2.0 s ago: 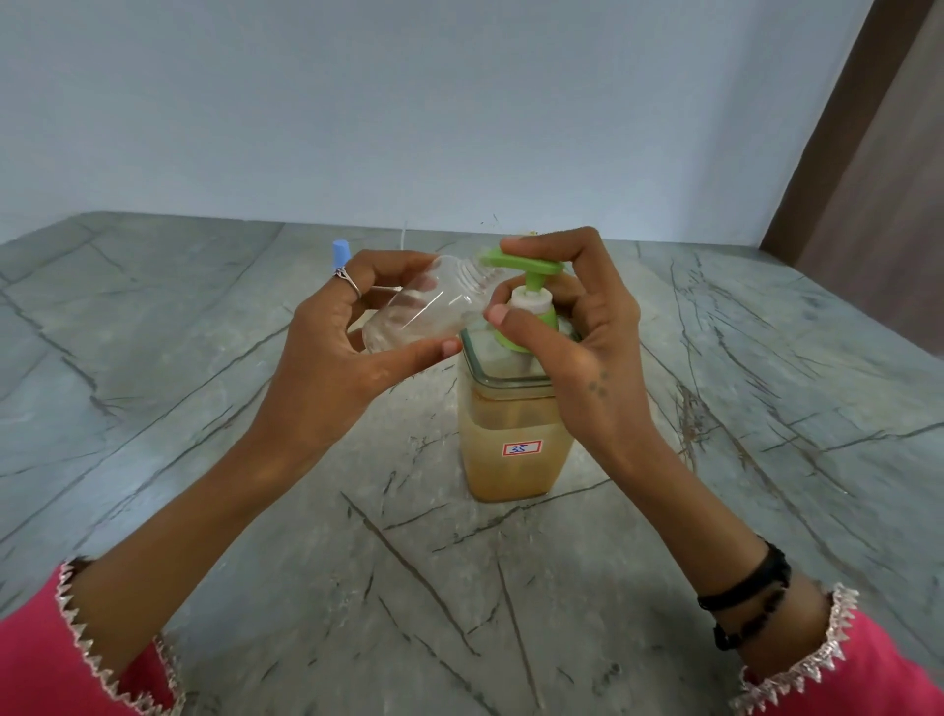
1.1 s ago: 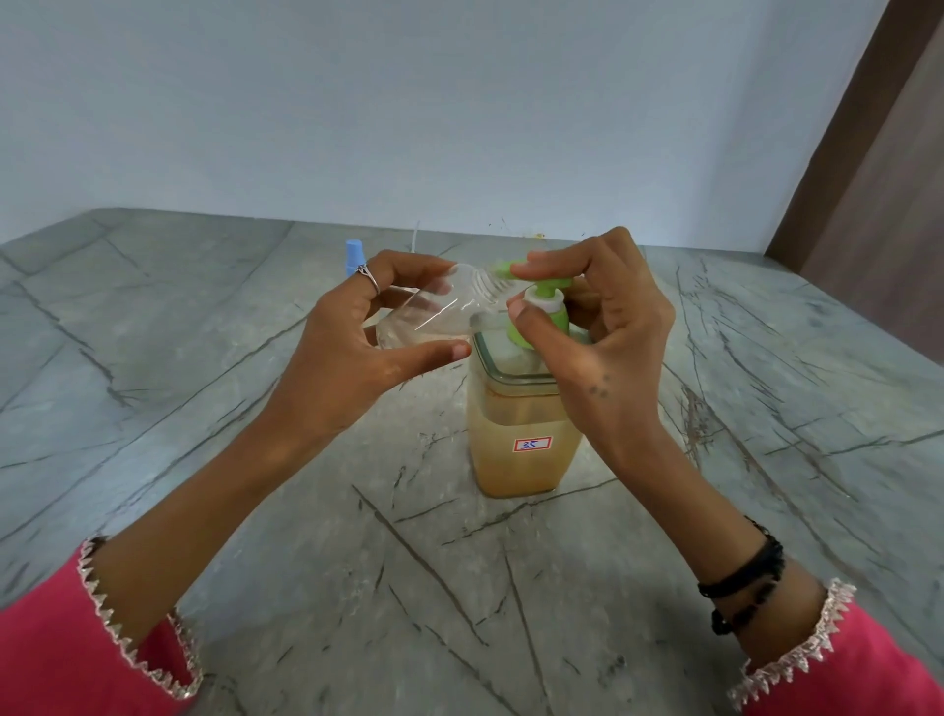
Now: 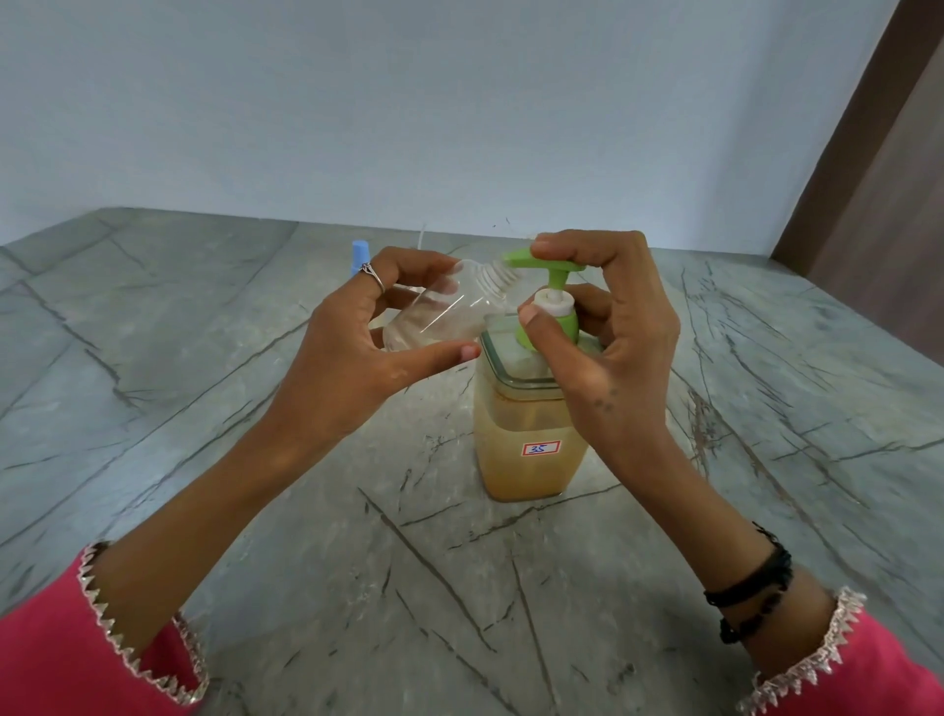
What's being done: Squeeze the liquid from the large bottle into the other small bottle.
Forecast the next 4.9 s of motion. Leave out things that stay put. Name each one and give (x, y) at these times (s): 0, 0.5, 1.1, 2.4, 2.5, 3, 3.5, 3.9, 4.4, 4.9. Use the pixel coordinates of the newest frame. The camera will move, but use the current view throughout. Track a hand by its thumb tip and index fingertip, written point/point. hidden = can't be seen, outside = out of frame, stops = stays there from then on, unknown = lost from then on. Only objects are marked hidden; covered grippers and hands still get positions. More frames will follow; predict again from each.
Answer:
right hand: (526, 301)/(544, 249) (531, 302)/(543, 257) (528, 298)/(538, 270) (531, 295)/(537, 272) (531, 294)/(543, 265) (532, 298)/(534, 259) (532, 297)/(533, 255) (530, 296)/(534, 271) (536, 296)/(534, 254) (531, 296)/(533, 275)

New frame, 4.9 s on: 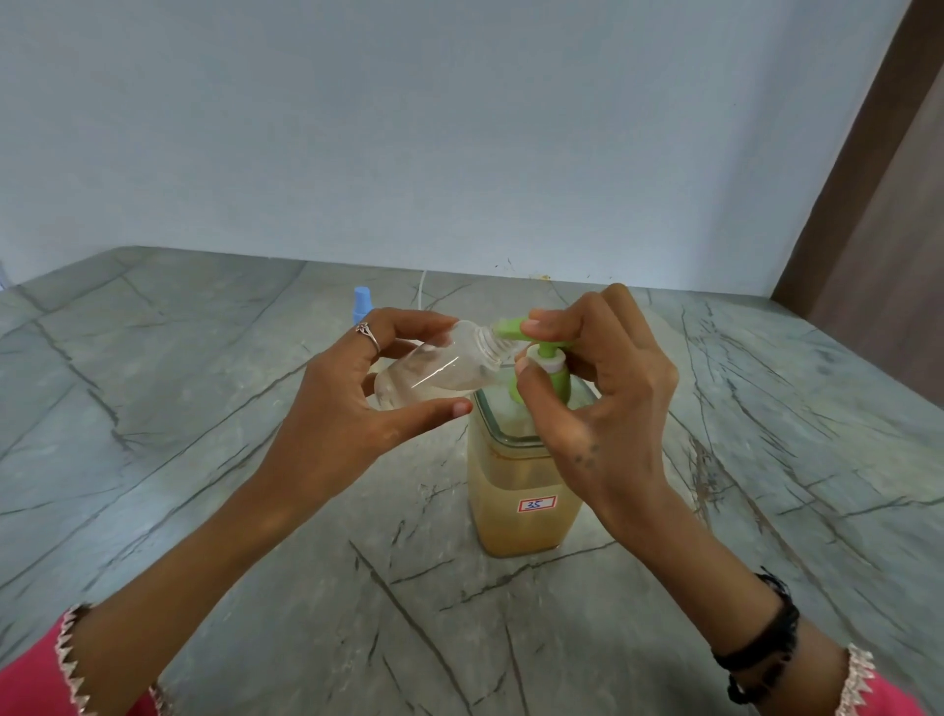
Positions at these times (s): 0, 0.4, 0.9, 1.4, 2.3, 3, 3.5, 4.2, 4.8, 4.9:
right hand: (525, 352)/(527, 332) (530, 351)/(531, 306) (528, 353)/(526, 320) (530, 349)/(521, 332) (528, 345)/(524, 342) (530, 346)/(525, 342) (531, 350)/(522, 312) (527, 352)/(524, 310) (533, 353)/(526, 313) (534, 352)/(532, 305)

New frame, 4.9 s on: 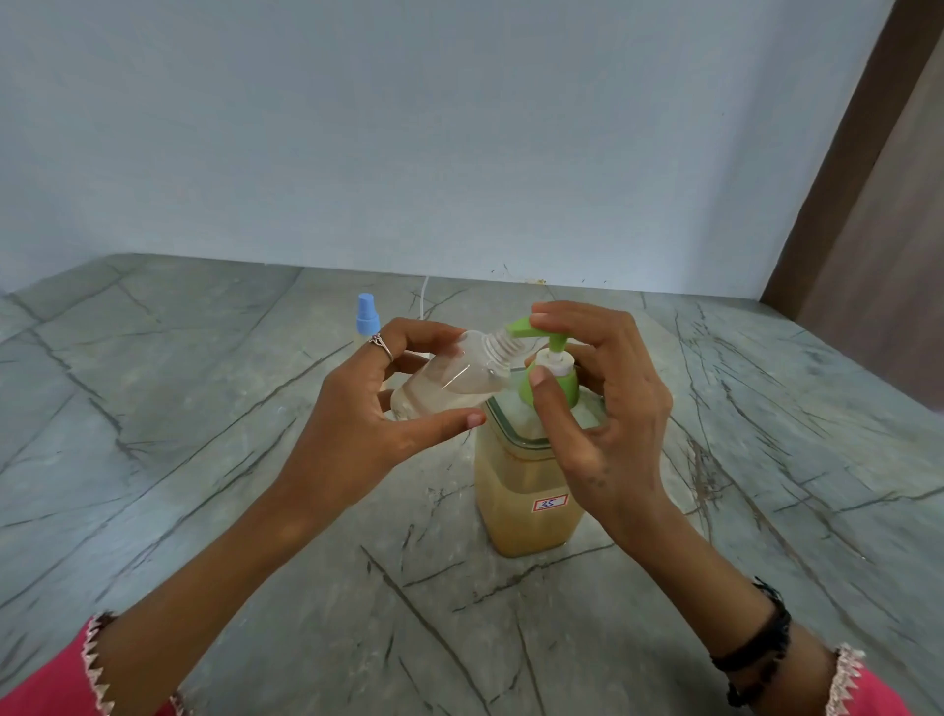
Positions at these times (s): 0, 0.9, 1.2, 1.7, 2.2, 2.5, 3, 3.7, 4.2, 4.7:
right hand: (542, 357)/(541, 312) (543, 358)/(532, 309) (538, 352)/(531, 344) (529, 360)/(528, 311) (519, 360)/(520, 296) (519, 361)/(512, 319) (530, 365)/(536, 306) (525, 375)/(535, 306) (519, 376)/(544, 287) (487, 454)/(533, 300)

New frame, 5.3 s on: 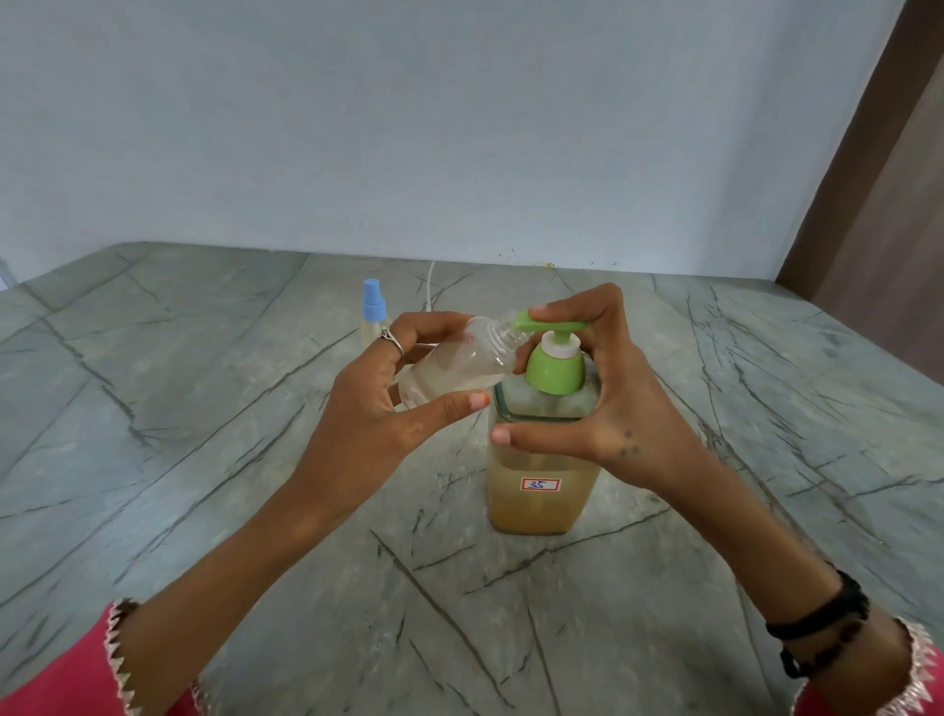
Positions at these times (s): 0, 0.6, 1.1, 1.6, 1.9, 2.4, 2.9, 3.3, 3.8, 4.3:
right hand: (492, 428)/(538, 308) (488, 434)/(534, 272) (491, 425)/(537, 305) (488, 427)/(541, 255) (491, 478)/(530, 268) (496, 455)/(533, 296) (489, 455)/(525, 293) (495, 457)/(528, 282) (495, 454)/(534, 278) (494, 454)/(529, 312)

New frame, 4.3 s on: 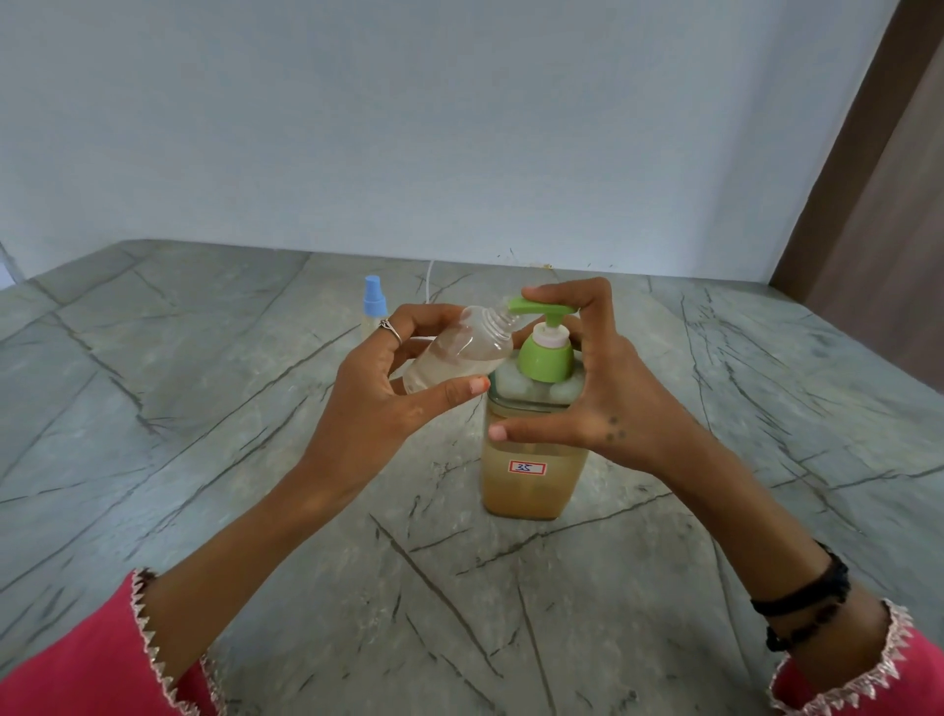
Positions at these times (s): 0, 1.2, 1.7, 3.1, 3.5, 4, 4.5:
right hand: (485, 437)/(520, 304) (483, 434)/(522, 306) (484, 433)/(515, 279) (480, 424)/(527, 263) (478, 414)/(526, 300) (472, 408)/(521, 278) (502, 447)/(533, 269)

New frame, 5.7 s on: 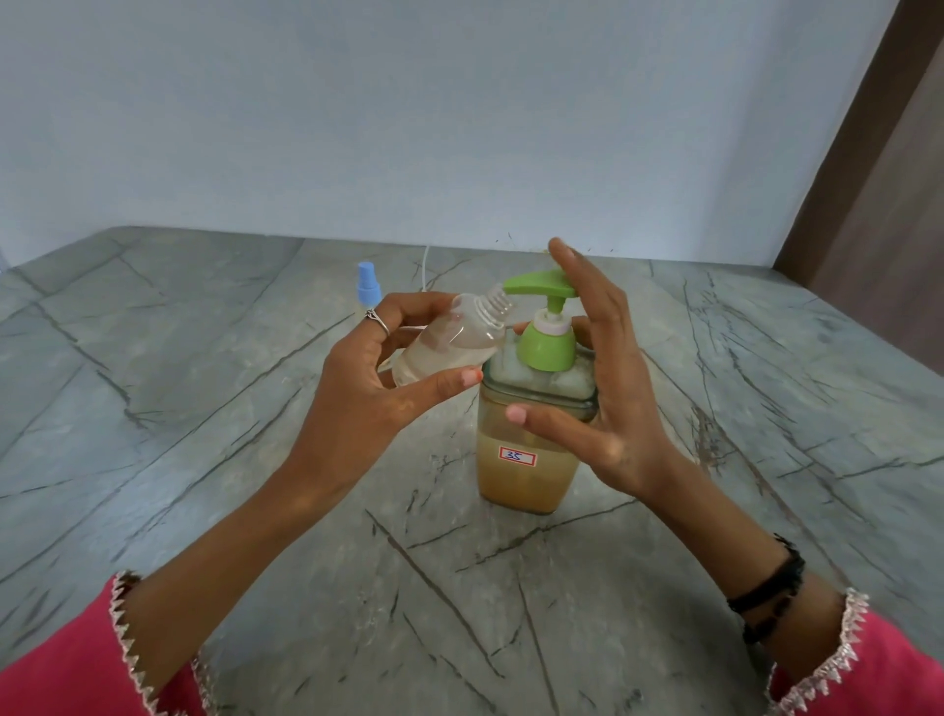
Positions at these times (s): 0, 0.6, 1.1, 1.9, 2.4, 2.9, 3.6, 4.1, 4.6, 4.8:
right hand: (505, 394)/(558, 251) (502, 391)/(577, 287) (500, 396)/(566, 228) (495, 408)/(539, 266) (492, 406)/(534, 270) (492, 406)/(551, 228) (496, 419)/(534, 271) (493, 427)/(532, 262) (511, 373)/(558, 226) (544, 311)/(596, 214)

